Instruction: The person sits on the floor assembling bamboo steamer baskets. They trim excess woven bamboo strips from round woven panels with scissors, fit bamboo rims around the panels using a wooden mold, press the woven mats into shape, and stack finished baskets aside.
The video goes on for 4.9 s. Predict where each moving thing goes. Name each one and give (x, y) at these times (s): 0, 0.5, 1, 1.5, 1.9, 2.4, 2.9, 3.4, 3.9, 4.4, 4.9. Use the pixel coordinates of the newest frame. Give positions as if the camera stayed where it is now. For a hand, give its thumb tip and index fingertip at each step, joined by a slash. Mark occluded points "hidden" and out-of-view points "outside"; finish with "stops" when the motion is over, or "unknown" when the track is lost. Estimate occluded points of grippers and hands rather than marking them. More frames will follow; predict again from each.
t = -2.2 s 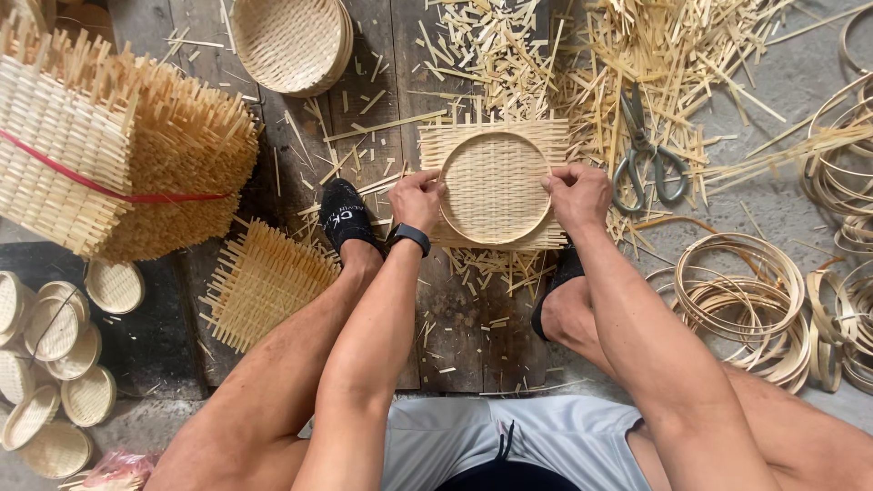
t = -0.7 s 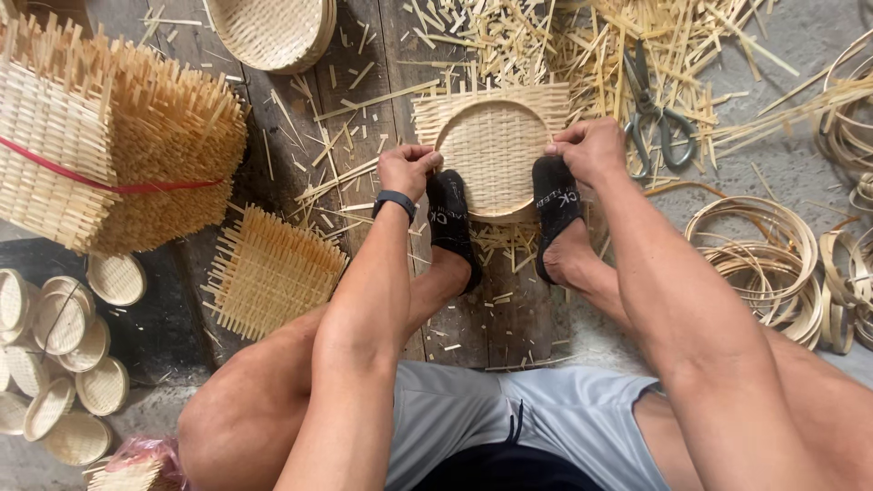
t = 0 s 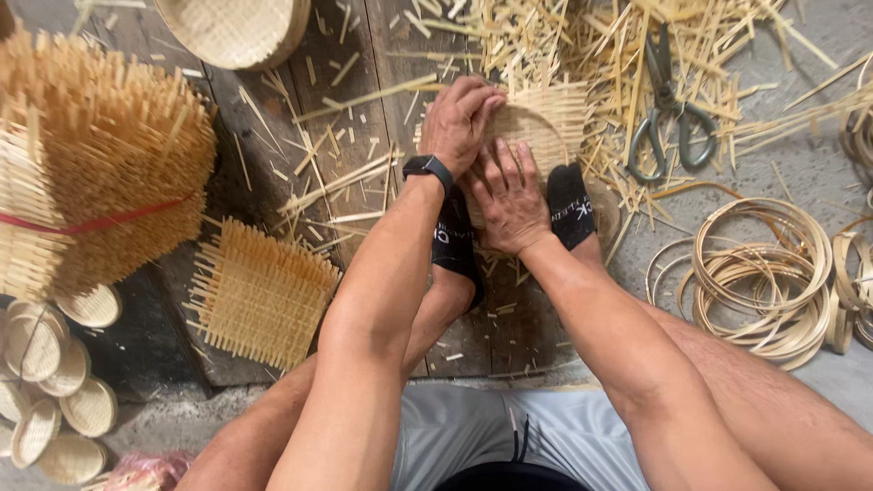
pale woven bamboo basket panel: (525, 136) (498, 181) (496, 179) (493, 180) (492, 174) (544, 142) (499, 170) (498, 170) (498, 170) (504, 169) (502, 163)
bamboo rim hoop: (507, 161) (495, 165) (495, 173) (494, 175) (492, 171) hidden hidden hidden hidden hidden hidden
large metal scissors: (667, 109) (667, 109) (667, 109) (667, 109) (667, 109) (667, 109) (659, 106) (644, 163) (606, 167) (587, 154) (596, 138)
left hand: (500, 104)/(498, 96) (492, 104)/(490, 103) (500, 97)/(487, 112) (492, 100)/(479, 121) (486, 84)/(476, 107) (513, 159)/(502, 154) (510, 196)/(460, 141) (520, 200)/(509, 126) (515, 197)/(492, 131) (523, 205)/(515, 133) (519, 200)/(518, 126)
right hand: (474, 210)/(469, 160) (497, 120)/(504, 96) (514, 96)/(514, 105) (525, 99)/(524, 136) (523, 96)/(523, 126) (844, 105)/(855, 97) (642, 153)/(676, 120) (612, 185)/(633, 189) (576, 192)/(582, 205) (606, 175)/(626, 162) (617, 143)/(628, 140)

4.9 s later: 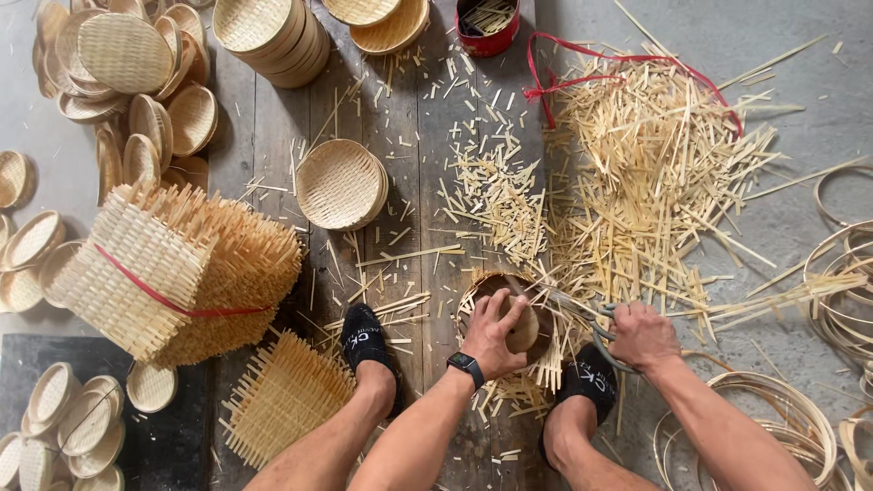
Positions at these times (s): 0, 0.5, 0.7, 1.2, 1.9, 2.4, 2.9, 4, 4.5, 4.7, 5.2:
round wooden mold: (516, 323) (510, 321) (511, 321) (513, 329) (509, 326) (508, 335) (503, 330) (502, 329) (502, 328) (504, 332) (506, 341)
large metal scissors: (587, 314) (574, 306) (565, 301) (568, 305) (568, 301) (558, 307) (559, 309) (568, 310) (563, 308) (567, 317) (558, 311)
left hand: (524, 358)/(523, 298) (532, 350)/(513, 288) (526, 357)/(524, 297) (511, 366)/(535, 308) (522, 359)/(527, 301) (499, 372)/(534, 327) (513, 357)/(516, 303) (513, 363)/(521, 306) (524, 359)/(525, 307) (514, 368)/(533, 324) (499, 379)/(536, 345)
right hand: (611, 321)/(621, 320) (603, 315)/(614, 310) (589, 315)/(607, 307) (593, 308)/(607, 311) (588, 317)/(610, 309) (586, 321)/(598, 309) (585, 322)/(600, 315) (592, 318)/(608, 317) (587, 326)/(607, 316) (590, 321)/(601, 315) (590, 316)/(599, 315)

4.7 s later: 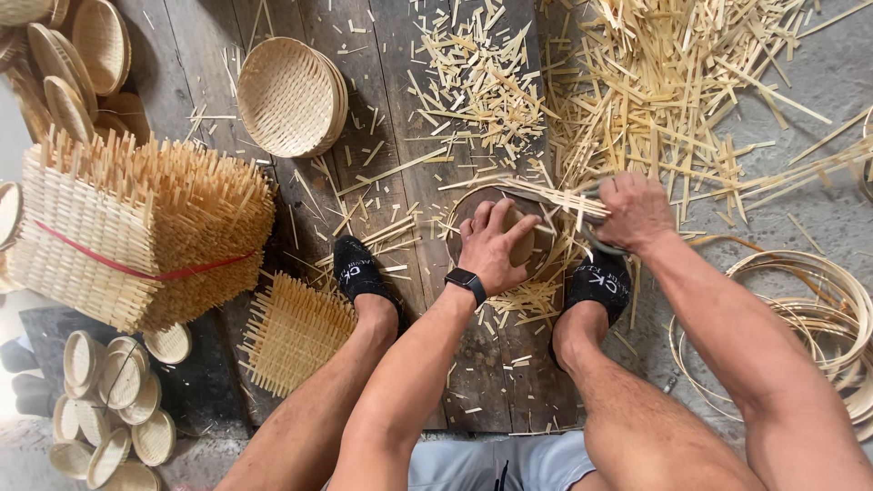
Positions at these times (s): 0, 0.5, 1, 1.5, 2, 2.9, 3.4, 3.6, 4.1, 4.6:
pale woven bamboo basket panel: (501, 232) (502, 240) (510, 239) (512, 254) (511, 244) (508, 239) (504, 240) (504, 243) (481, 240) (506, 185)
bamboo rim hoop: hidden hidden hidden (512, 254) (511, 244) (508, 239) (504, 240) (504, 243) (488, 241) (509, 191)
round wooden mold: (506, 235) (509, 244) (514, 239) (508, 259) (510, 249) (509, 236) (504, 237) (504, 241) (504, 237) (526, 200)
large metal scissors: (576, 207) (565, 202) (658, 170) (649, 162) stops
left hand: (520, 271)/(537, 221) (505, 285)/(542, 244) (532, 242)/(505, 200) (521, 201)/(510, 198) (503, 186)/(494, 178) (472, 253)/(476, 253) (481, 269)/(483, 270) (486, 277)/(490, 277) (469, 253)/(465, 235) (485, 213)/(487, 189)
right hand: (604, 208)/(616, 199) (603, 202)/(614, 199) (652, 206)/(689, 180) (550, 232)/(555, 229) (554, 230)/(564, 229) (555, 248)/(552, 249) (550, 255)/(547, 256) (551, 257)/(547, 255) (519, 259)/(552, 202) (519, 234)/(541, 207)

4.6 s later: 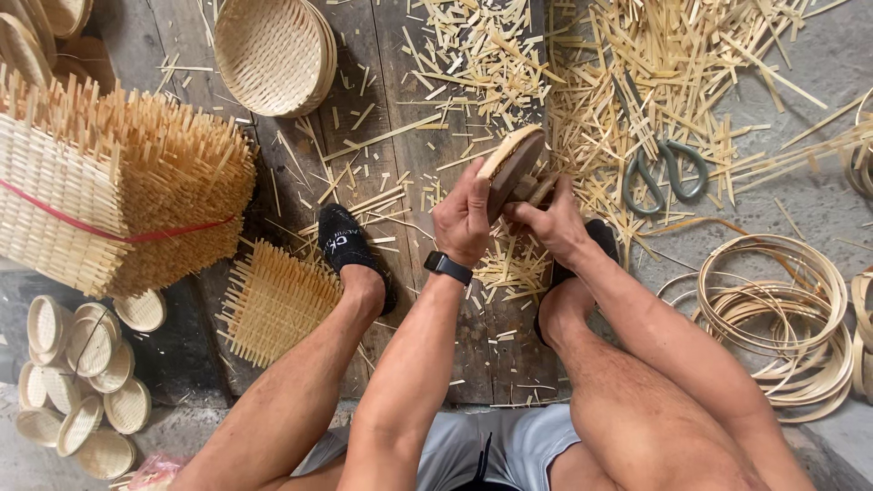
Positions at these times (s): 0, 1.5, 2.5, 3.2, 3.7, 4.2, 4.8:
pale woven bamboo basket panel: (505, 157) (365, 59) (259, 34) stops
bamboo rim hoop: (507, 164) (365, 59) (259, 34) stops
round wooden mold: (522, 175) (573, 213) (571, 215) (522, 172) (527, 162) (525, 158) (539, 159)
small stack of woven bamboo mats: (277, 304) (277, 304) (277, 304) (295, 283) (308, 278) (233, 336) (65, 146)
left hand: (481, 186)/(483, 162) (376, 134)/(386, 120) (302, 105)/(294, 76) (314, 305)/(250, 326) (296, 317)/(294, 317) (212, 396)/(211, 379) unknown
right hand: (513, 210)/(536, 183) (611, 225)/(576, 200) (604, 224)/(576, 201) (571, 183)/(549, 186) (559, 183)/(546, 187) (557, 184)/(547, 187) (566, 186)/(557, 189)

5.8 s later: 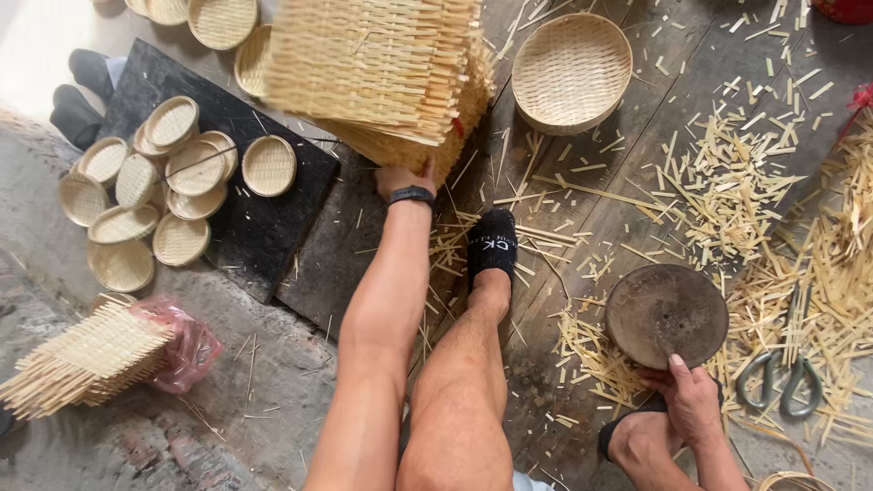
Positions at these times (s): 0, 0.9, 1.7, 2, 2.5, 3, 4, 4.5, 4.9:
yellow square woven bamboo mat: hidden (391, 37) (729, 310) (693, 337) (670, 331) (680, 339) stops
bamboo rim hoop: hidden hidden hidden hidden hidden outside (820, 437) (773, 489) outside
left hand: (433, 156)/(392, 163) (373, 111)/(358, 61) (610, 324)/(626, 316) (601, 344)/(607, 319) (574, 288)/(565, 275) (554, 270)/(525, 234) (789, 401)/(796, 405) (838, 397)/(808, 470) (787, 344)/(740, 417)
right hand: (676, 356)/(660, 356) (663, 346)/(646, 346) (732, 363)/(705, 339) (682, 345)/(688, 340) (678, 347)/(686, 340) outside outside outside (790, 458)/(802, 459)

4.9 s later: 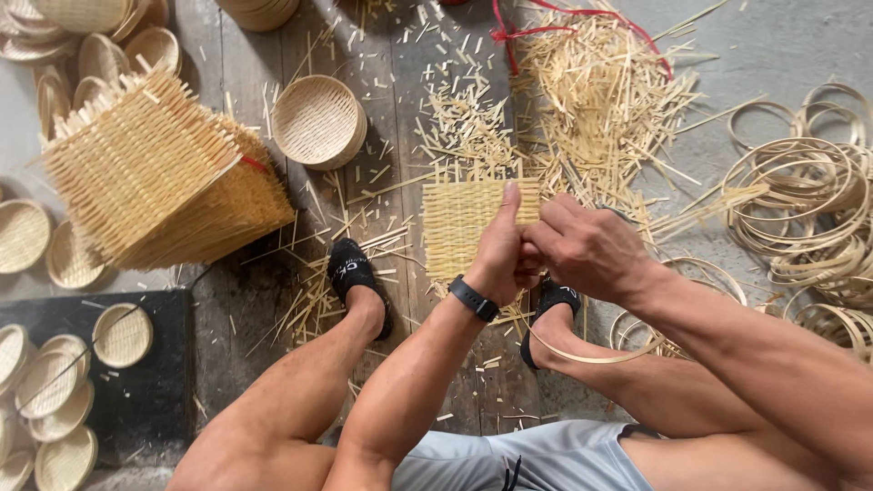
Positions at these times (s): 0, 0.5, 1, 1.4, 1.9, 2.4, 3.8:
yellow square woven bamboo mat: (471, 228) (471, 228) (471, 228) (471, 228) (471, 228) (471, 228) (495, 209)
bamboo rim hoop: (593, 300) (515, 176) (511, 231) (485, 223) (480, 246) (473, 241) (488, 248)
left hand: (502, 183)/(512, 245) (434, 166)/(457, 169) (450, 180)/(443, 208) (429, 201)/(428, 202) (436, 243)/(430, 237) (430, 244)/(423, 238) (472, 203)/(471, 195)
right hand: (539, 245)/(542, 239) (616, 139)/(582, 159) (577, 176)/(562, 201) (538, 218)/(539, 214) (524, 233)/(527, 227) (519, 231)/(523, 228) (459, 296)/(456, 240)

